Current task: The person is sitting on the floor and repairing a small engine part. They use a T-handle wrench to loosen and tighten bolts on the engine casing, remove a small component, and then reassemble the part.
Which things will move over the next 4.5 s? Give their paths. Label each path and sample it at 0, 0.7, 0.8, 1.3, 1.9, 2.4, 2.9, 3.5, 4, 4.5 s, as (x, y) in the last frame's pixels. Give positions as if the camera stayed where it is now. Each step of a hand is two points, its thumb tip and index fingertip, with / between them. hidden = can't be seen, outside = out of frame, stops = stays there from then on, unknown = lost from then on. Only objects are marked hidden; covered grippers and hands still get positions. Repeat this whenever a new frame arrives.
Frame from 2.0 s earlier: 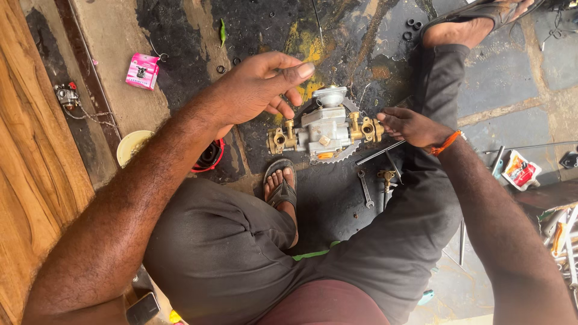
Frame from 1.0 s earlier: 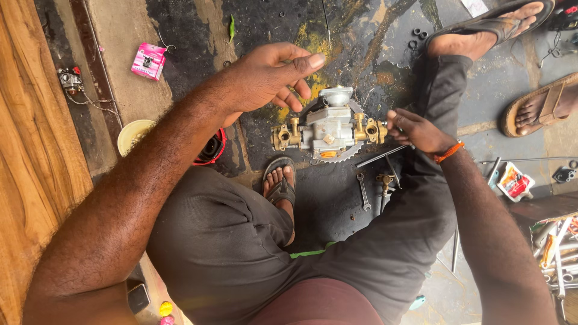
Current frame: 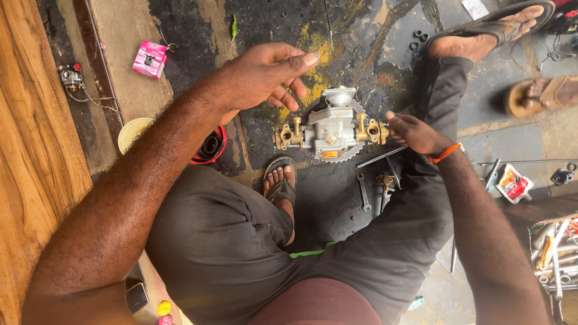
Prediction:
small steel bolts: hidden (383, 126) (384, 126) (386, 127) (397, 131) (265, 125) (75, 200) (80, 198) hidden hidden
left hand: (311, 58)/(306, 60) (305, 58)/(301, 60) (307, 60)/(303, 62) (307, 62)/(304, 63) (303, 91)/(325, 88) (241, 104)/(271, 105) (75, 202)/(69, 196) (63, 194)/(64, 196) (218, 177)/(277, 173) (323, 242)/(334, 180)
right hand: (388, 116)/(392, 134) (388, 126)/(386, 126) (384, 119)/(389, 131) (389, 123)/(392, 131) (419, 97)/(414, 102) (272, 97)/(276, 104) unknown

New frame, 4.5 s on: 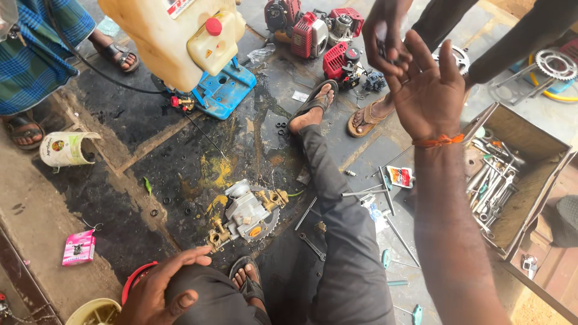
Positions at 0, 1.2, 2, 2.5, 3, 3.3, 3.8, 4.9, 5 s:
silver and brass pump assembly: (247, 214) (247, 214) (247, 214) (247, 214) (254, 192) (264, 189) (264, 185) (263, 177) (262, 177)
long T-handle socket wrench: (364, 192) (364, 192) (364, 192) (364, 192) (364, 192) (364, 192) (369, 167) (363, 158) (362, 156)
small plastic packet of dark parts: (388, 51) (493, 186) (545, 259) hidden hidden hidden hidden hidden hidden
left hand: (189, 293)/(199, 249) (305, 109)/(296, 102) (360, 110)/(343, 98) (274, 149)/(252, 127) (248, 162)/(233, 162) (234, 175)/(219, 175) (255, 203)/(256, 218) (299, 184)/(285, 159) (300, 184)/(285, 160)
right hand: (452, 41)/(411, 39) (501, 174)/(493, 178) outside/(557, 261) (510, 236)/(525, 233) (370, 194)/(377, 181) (384, 169)/(374, 179) (372, 159)/(367, 156) (405, 138)/(406, 148) (403, 138)/(405, 147)

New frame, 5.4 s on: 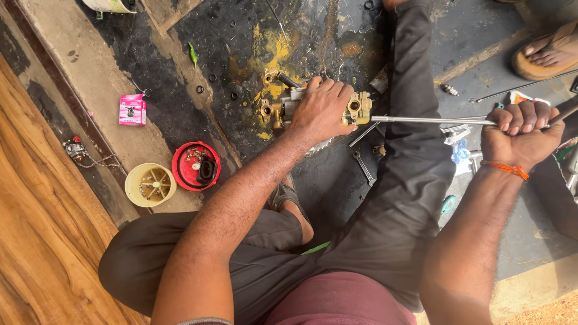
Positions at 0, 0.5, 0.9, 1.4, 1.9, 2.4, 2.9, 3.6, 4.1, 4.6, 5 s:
silver and brass pump assembly: (312, 108) (312, 109) (310, 107) (306, 111) (302, 109) (303, 112) (301, 115) (296, 119) (298, 118) stops
long T-handle socket wrench: (458, 121) (453, 117) (447, 118) (443, 123) (441, 114) (430, 117) (427, 120) (414, 130) (413, 122) (430, 114) (450, 99)
right hand: (551, 107)/(541, 128) (544, 101)/(535, 113) (543, 109)/(541, 121) (568, 77)/(548, 73) (548, 95)/(543, 97) outside/(560, 81) (533, 78)/(531, 66) (537, 83)/(540, 65) (550, 85)/(538, 88) (571, 105)/(559, 84) outside

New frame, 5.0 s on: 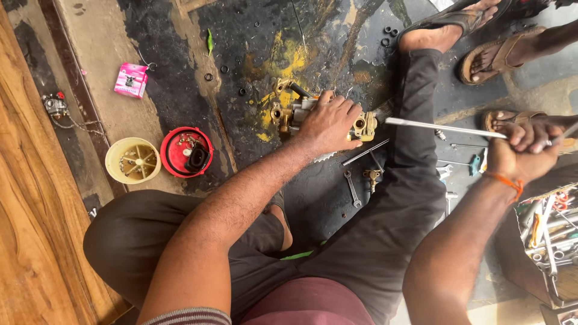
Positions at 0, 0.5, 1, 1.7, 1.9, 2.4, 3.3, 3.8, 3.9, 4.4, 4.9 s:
long T-handle socket wrench: (466, 131) (459, 121) (449, 126) (457, 122) (459, 116) (459, 118) (448, 124) (453, 114) (453, 123) (451, 114) (457, 121)
left hand: (357, 146)/(353, 108) (358, 145)/(353, 111) (358, 145)/(353, 108) (358, 142)/(352, 103) (358, 142)/(351, 107) (356, 139)/(350, 104) (358, 141)/(352, 98) (357, 143)/(353, 99) (357, 143)/(354, 99) (359, 144)/(358, 97) (360, 142)/(361, 98)
right hand: (561, 133)/(553, 142) (556, 118)/(546, 125) (529, 119)/(524, 127) (550, 115)/(556, 102) (537, 112)/(537, 101) (553, 114)/(546, 104) (531, 111)/(525, 109) (544, 119)/(543, 99) (538, 115)/(532, 102) (525, 113)/(527, 94) (526, 110)/(533, 95)

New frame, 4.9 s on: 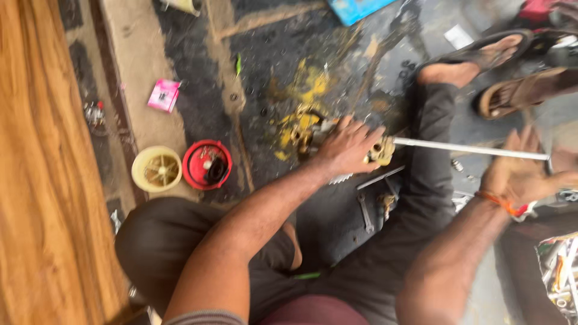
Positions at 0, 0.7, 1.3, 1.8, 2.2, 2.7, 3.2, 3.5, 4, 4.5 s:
long T-handle socket wrench: (472, 149) (472, 150) (478, 153) (476, 148) (473, 143) (472, 154) (476, 157) (477, 155) (480, 155) (476, 169)
right hand: (544, 143)/(551, 129) (544, 146)/(538, 139) (557, 149)/(536, 128) (551, 162)/(544, 148) (527, 151)/(518, 148) (517, 161)/(521, 139) (559, 154)/(537, 153) (537, 164)/(534, 145) (577, 169)/(554, 169) (570, 175)/(554, 189)

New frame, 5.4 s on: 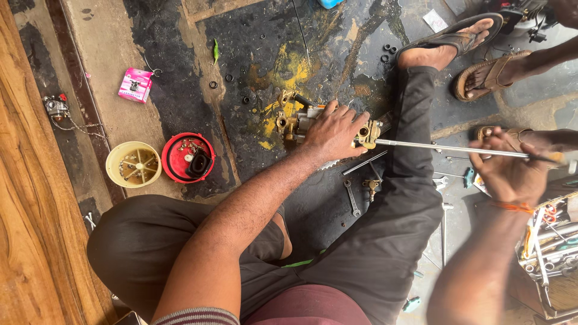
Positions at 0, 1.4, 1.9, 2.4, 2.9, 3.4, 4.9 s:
right hand: (526, 145)/(502, 135) (503, 144)/(500, 135) (543, 148)/(539, 136) (546, 159)/(542, 143) (561, 148)/(561, 138) (534, 123)/(524, 111) (502, 140)/(496, 139)

